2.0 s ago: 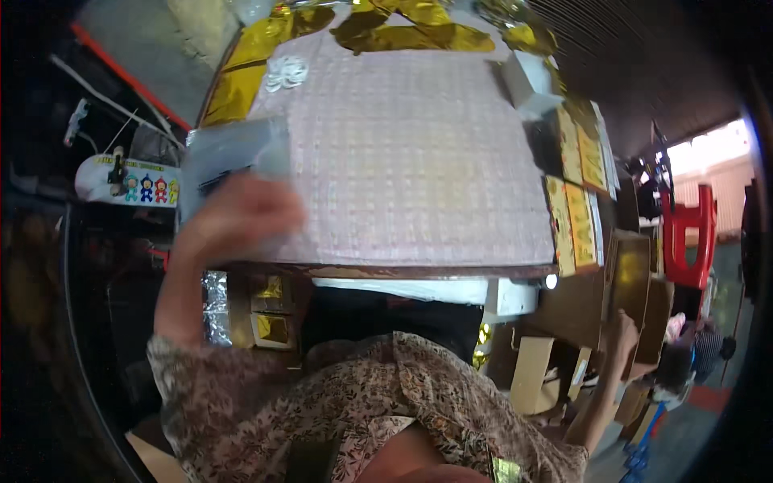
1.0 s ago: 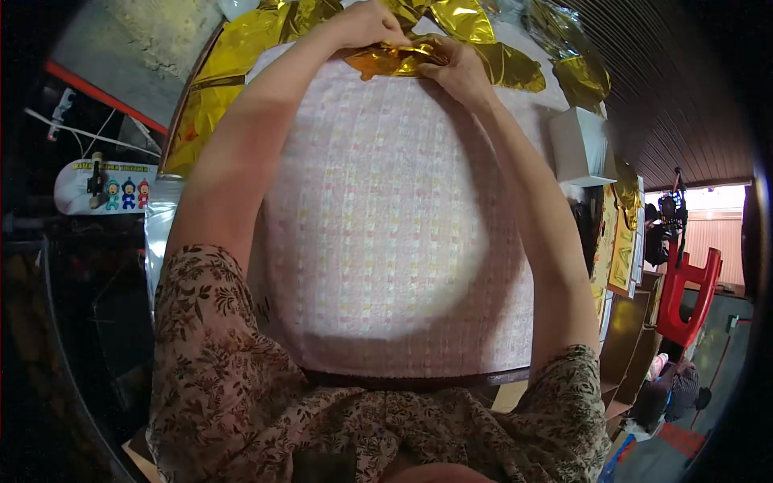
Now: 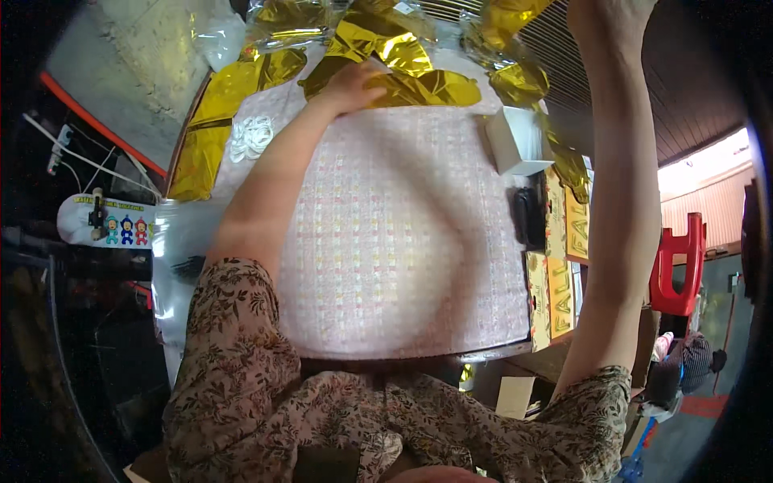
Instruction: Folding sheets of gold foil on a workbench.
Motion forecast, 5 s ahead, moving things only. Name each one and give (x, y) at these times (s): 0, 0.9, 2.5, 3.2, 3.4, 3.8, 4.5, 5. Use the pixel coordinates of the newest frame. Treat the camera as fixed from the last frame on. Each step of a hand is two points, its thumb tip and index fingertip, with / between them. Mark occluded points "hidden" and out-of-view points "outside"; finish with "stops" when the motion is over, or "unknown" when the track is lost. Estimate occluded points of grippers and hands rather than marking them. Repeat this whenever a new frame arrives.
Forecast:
gold foil letter A balloon: (513, 14) (359, 306) (261, 273) (261, 273) (261, 273) (261, 273) (261, 273) (336, 299)
gold foil letter F balloon: (223, 106) (223, 106) (237, 122) (228, 136) (231, 138) (221, 139) (347, 87) (524, 66)
left hand: (377, 96)/(375, 76) (309, 152)/(303, 142) (201, 163)/(202, 158) (193, 191)/(192, 178) (199, 181)/(198, 172) (179, 141)/(186, 137) (232, 146)/(228, 119) (328, 175)/(330, 151)

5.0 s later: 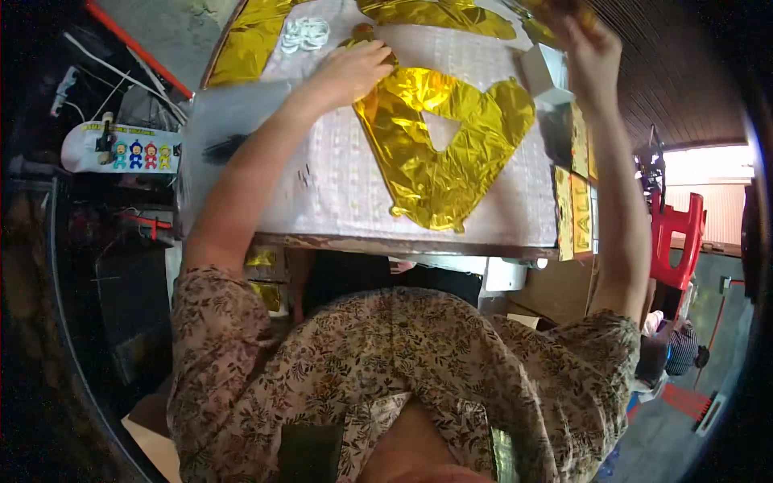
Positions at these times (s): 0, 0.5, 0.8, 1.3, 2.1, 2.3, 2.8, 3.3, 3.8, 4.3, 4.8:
gold foil letter A balloon: (413, 151) (394, 161) (387, 157) (394, 169) stops
gold foil letter F balloon: (562, 14) (430, 124) (432, 131) (432, 130) (436, 136) (432, 136) (441, 140) (436, 143) (427, 124) stops
left hand: (378, 76)/(379, 57) (379, 85)/(370, 55) (376, 66)/(372, 51) (415, 46)/(403, 41) (443, 102)/(439, 80) (447, 111)/(439, 75) (454, 120)/(442, 81) (451, 115)/(442, 78) (395, 128)/(393, 97) (391, 144)/(382, 114) (399, 150)/(398, 122)
right hand: (553, 13)/(545, 5) (475, 189)/(467, 168) (468, 201)/(463, 178) (470, 197)/(466, 179) (466, 201)/(462, 176) (472, 192)/(466, 167) (477, 62)/(481, 60) (471, 114)/(477, 90) (447, 159)/(453, 127) (444, 171)/(448, 139) (444, 175)/(449, 143)

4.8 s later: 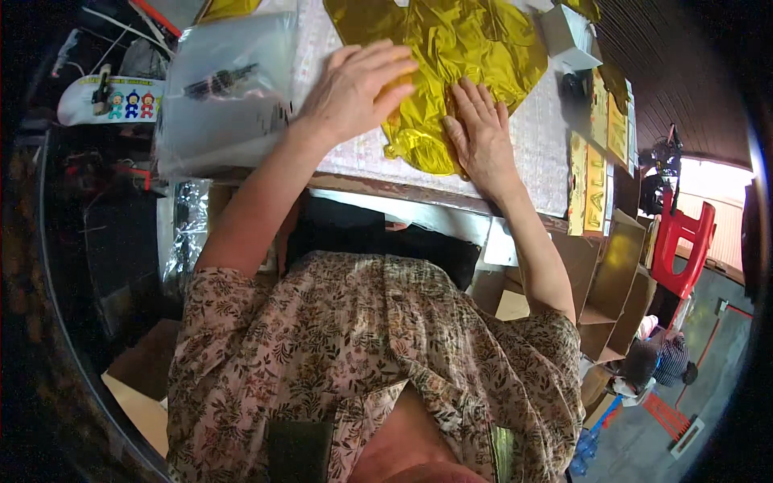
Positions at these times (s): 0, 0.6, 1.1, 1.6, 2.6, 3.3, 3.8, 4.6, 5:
gold foil letter L balloon: (612, 82) (612, 82) (612, 82) (612, 82) (612, 82) (610, 69) (609, 78) (603, 55) (594, 15)
left hand: (401, 85)/(402, 57) (394, 103)/(403, 77) (392, 105)/(402, 79) (397, 100)/(404, 78) (428, 86)/(441, 69) (596, 93)/(592, 93) (616, 66)/(608, 53) (614, 19)/(608, 19) (628, 11)/(619, 8)
right hand: (449, 120)/(458, 86) (438, 119)/(449, 85) (433, 119)/(445, 85) (444, 116)/(453, 85) (548, 109)/(560, 81) (634, 144)/(641, 136) (640, 101)/(647, 94) (630, 104)/(627, 100) (569, 40)/(567, 38)

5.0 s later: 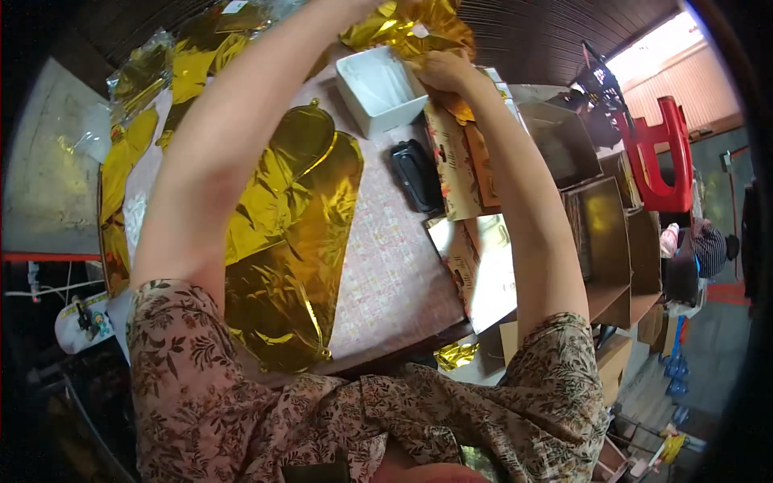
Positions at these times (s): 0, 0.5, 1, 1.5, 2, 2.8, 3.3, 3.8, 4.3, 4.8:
gold foil letter L balloon: (405, 24) outside (126, 166) (212, 314) (338, 234) (262, 279) (258, 296) (266, 292) (255, 297) (251, 299)
right hand: (417, 64)/(417, 59) (429, 54)/(436, 41) (101, 16)/(115, 19) (433, 444)/(364, 361) (427, 402)/(417, 390) (327, 325)/(304, 321) (295, 266)/(272, 234) (288, 267)/(273, 234) (285, 271)/(272, 238) (286, 273)/(273, 238)

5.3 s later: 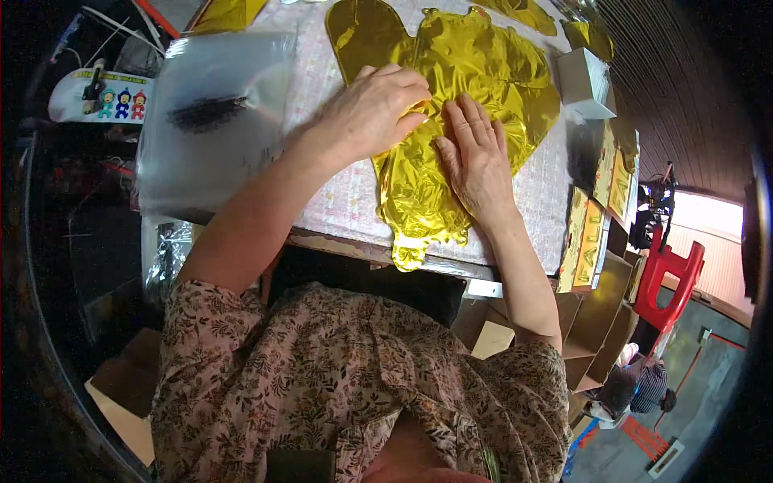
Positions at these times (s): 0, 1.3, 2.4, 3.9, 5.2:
gold foil letter A balloon: (374, 51) (380, 113) (410, 107) (417, 129) (421, 104)
left hand: (421, 116)/(423, 95) (343, 72)/(338, 62) (421, 33)/(435, 28) (441, 62)/(436, 42) (436, 37)/(436, 31)
right hand: (441, 140)/(453, 102) (436, 133)/(450, 99) (433, 138)/(449, 107) (437, 195)/(421, 155) (397, 218)/(373, 177)

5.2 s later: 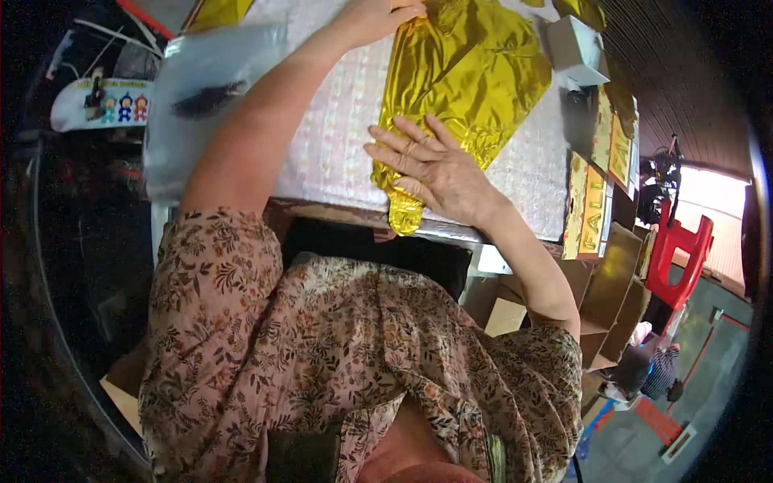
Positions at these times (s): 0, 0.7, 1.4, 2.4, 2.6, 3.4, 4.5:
gold foil letter A balloon: (413, 78) (407, 82) (410, 87) (416, 99) (416, 99) (415, 105) (410, 107)
gold foil letter L balloon: (459, 85) (459, 85) (459, 85) (464, 101) (467, 102) (461, 100) (452, 101)
left hand: (422, 14)/(422, 8) (462, 51)/(472, 26) (454, 52)/(466, 29) (464, 57)/(468, 29) (466, 59)/(471, 29) (465, 60)/(467, 34) (463, 59)/(465, 36)
right hand: (395, 186)/(369, 148) (394, 185)/(366, 146) (390, 185)/(365, 147) (520, 47)/(539, 59) (523, 37)/(539, 46) (508, 62)/(492, 40) (499, 64)/(481, 38)

